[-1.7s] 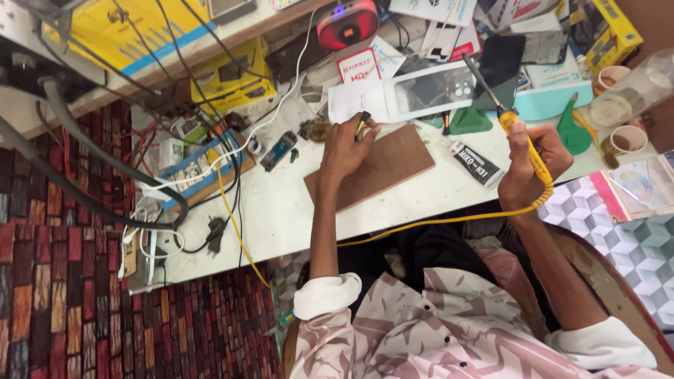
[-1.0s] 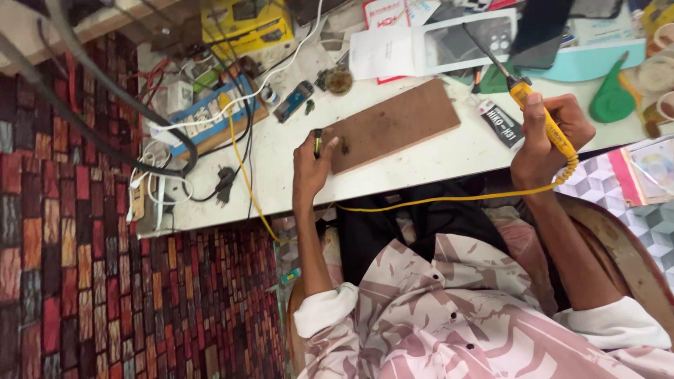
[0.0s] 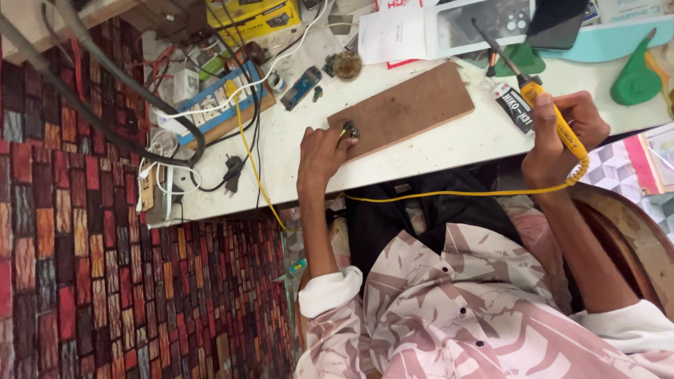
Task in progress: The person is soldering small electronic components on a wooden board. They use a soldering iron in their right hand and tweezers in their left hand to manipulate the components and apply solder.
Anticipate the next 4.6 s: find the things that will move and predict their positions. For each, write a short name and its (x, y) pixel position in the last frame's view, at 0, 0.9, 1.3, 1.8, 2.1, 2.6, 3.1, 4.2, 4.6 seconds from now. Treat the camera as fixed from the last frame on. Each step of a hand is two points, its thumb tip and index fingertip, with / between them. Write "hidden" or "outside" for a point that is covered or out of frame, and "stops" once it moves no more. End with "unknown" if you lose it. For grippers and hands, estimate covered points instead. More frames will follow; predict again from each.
yellow soldering iron: (533, 94) (542, 90) (512, 93) (465, 87) (412, 43) (405, 55) (399, 58) (392, 71) (385, 75)
small black and green screwdriver: (343, 133) (360, 133) (334, 152) (339, 134) (333, 140) (327, 145) (298, 142) (337, 122) (335, 136)
small circuit board piece: (354, 133) (373, 130) stops
left hand: (354, 137)/(344, 122) (367, 134)/(369, 132) (352, 142)/(347, 138) (355, 128)/(341, 124) (353, 137)/(336, 141) (337, 144)/(329, 144) (297, 136)/(298, 126) (340, 119)/(339, 109) (347, 149)/(353, 124)
right hand: (546, 99)/(541, 119) (554, 92)/(545, 117) (530, 91)/(522, 118) (475, 87)/(481, 97) (421, 41)/(418, 61) (418, 49)/(413, 71) (409, 64)/(403, 65) (393, 70)/(391, 62) (386, 79)/(384, 67)

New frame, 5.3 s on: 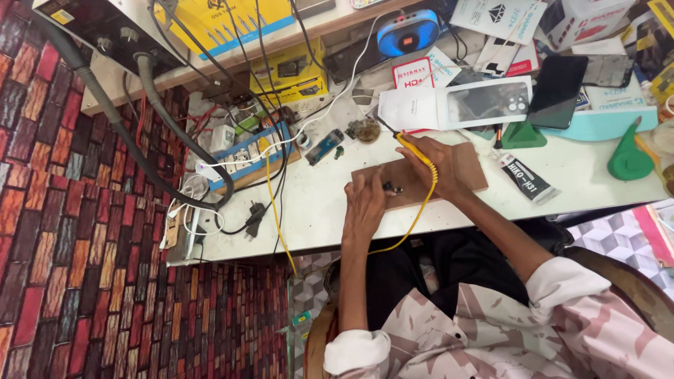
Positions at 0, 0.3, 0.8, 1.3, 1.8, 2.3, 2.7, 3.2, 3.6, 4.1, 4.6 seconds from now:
yellow soldering iron: (405, 143) (412, 138) (416, 133) (415, 129) (392, 152) (392, 150) (414, 140) (492, 163) (500, 154) (489, 156) (496, 160)
small black and green screwdriver: (375, 185) (370, 189) (378, 185) (370, 179) (376, 181) (370, 181) (375, 183) (390, 190) (382, 174) (382, 162) (379, 166)
left hand: (387, 191)/(380, 168) (377, 196)/(372, 172) (378, 195)/(379, 177) (372, 198)/(374, 179) (377, 193)/(384, 177) (373, 196)/(380, 177) (376, 195)/(381, 177) (398, 196)/(392, 189) (382, 178)/(382, 172) (372, 165)/(380, 155) (370, 164)/(376, 157)
right hand: (401, 153)/(403, 136) (408, 144)/(411, 129) (413, 146)/(414, 132) (414, 143)/(417, 125) (394, 167)/(388, 148) (397, 163)/(390, 145) (419, 153)/(416, 137) (518, 167)/(506, 164) (516, 162)/(508, 149) (513, 160)/(497, 152) (521, 163)/(505, 157)

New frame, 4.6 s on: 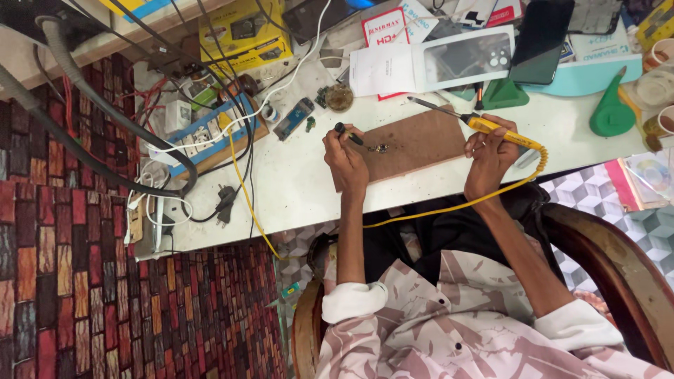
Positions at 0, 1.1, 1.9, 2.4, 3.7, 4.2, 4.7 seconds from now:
yellow soldering iron: (476, 123) (444, 129) (416, 128) (406, 122) (392, 114) stops
small black and green screwdriver: (353, 137) (357, 137) (355, 134) (355, 133) (352, 140) (350, 144) (336, 140)
left hand: (344, 135)/(349, 127) (347, 135)/(353, 128) (347, 133)/(351, 126) (347, 130)/(352, 124) (344, 140)/(350, 136) (340, 139)/(349, 138) (327, 138)/(336, 134)
right hand: (502, 125)/(485, 119) (461, 112)/(447, 128) (422, 110)/(419, 124) (402, 108)/(409, 124) (381, 123)/(397, 117) (384, 119)/(403, 114) (383, 126)/(400, 123)

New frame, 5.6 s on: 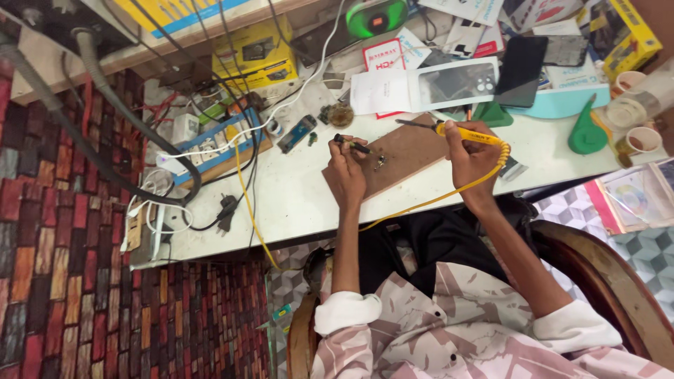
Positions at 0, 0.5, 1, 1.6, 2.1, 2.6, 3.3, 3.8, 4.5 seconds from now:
yellow soldering iron: (448, 130) (464, 141) (456, 151) (423, 150) (426, 152) (429, 154) (421, 150) (420, 144) (404, 134)
right hand: (448, 122)/(447, 129) (478, 136)/(473, 141) (466, 141)/(464, 153) (421, 142)/(426, 152) (425, 145)/(429, 149) (432, 145)/(437, 155) (420, 142)/(430, 154) (411, 135)/(422, 148) (393, 130)/(404, 134)

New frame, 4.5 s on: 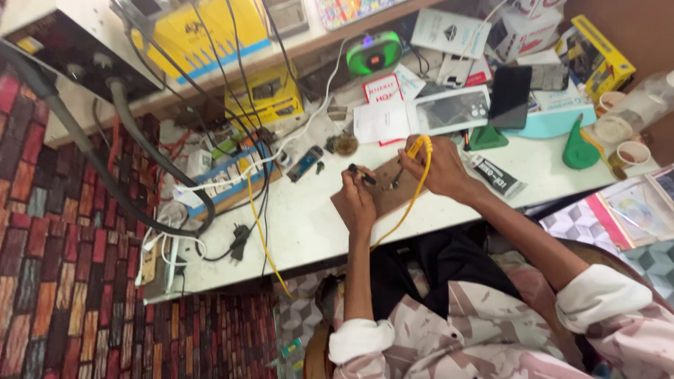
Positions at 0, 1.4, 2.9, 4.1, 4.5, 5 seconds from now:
yellow soldering iron: (410, 157) (408, 154) (407, 161) (412, 161) (440, 150) (463, 153)
small black and green screwdriver: (363, 175) (373, 175) (375, 175) (376, 174) (358, 176) (374, 186)
small circuit board piece: (392, 186) (392, 186) (392, 186) (392, 186) (400, 138) (423, 131)
left hand: (357, 173)/(365, 172) (366, 180)/(372, 176) (366, 186)/(370, 179) (369, 184)/(372, 180) (352, 179)/(358, 180) (365, 204)/(376, 192)
right hand: (399, 154)/(409, 157) (396, 164)/(411, 156) (397, 168)/(407, 159) (400, 168)/(413, 160) (431, 154)/(434, 146) (462, 153)/(462, 146)

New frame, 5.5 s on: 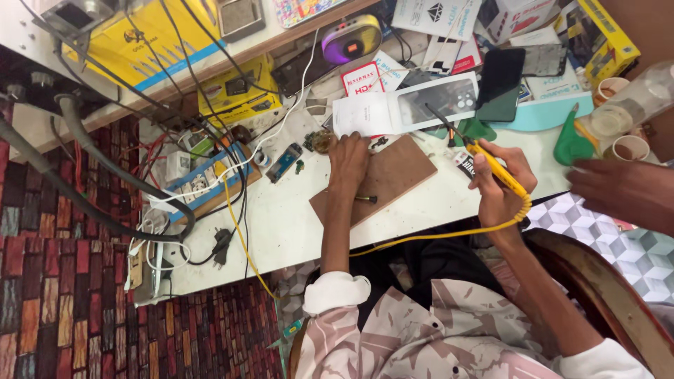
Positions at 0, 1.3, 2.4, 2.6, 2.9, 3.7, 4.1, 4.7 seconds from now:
yellow soldering iron: (474, 149) (493, 167) (486, 165) (463, 154) (433, 133) (434, 146) (417, 129) (429, 127)
small circuit board piece: (379, 142) (379, 142) (379, 142) (379, 142) (379, 142) (379, 142) (379, 142) (390, 181)
left hand: (367, 149)/(369, 137) (377, 181)/(386, 170) (409, 194)/(404, 183) (511, 290)/(503, 270) (507, 302)/(493, 273) (370, 205)/(328, 189) (345, 191)/(315, 173) (401, 184)/(393, 173)
right hand: (479, 155)/(480, 144) (492, 171)/(496, 160) (488, 167)/(490, 159) (464, 157)/(467, 149) (435, 139)/(439, 129) (440, 149)/(436, 138) (421, 136)/(418, 124) (432, 133)/(431, 119)

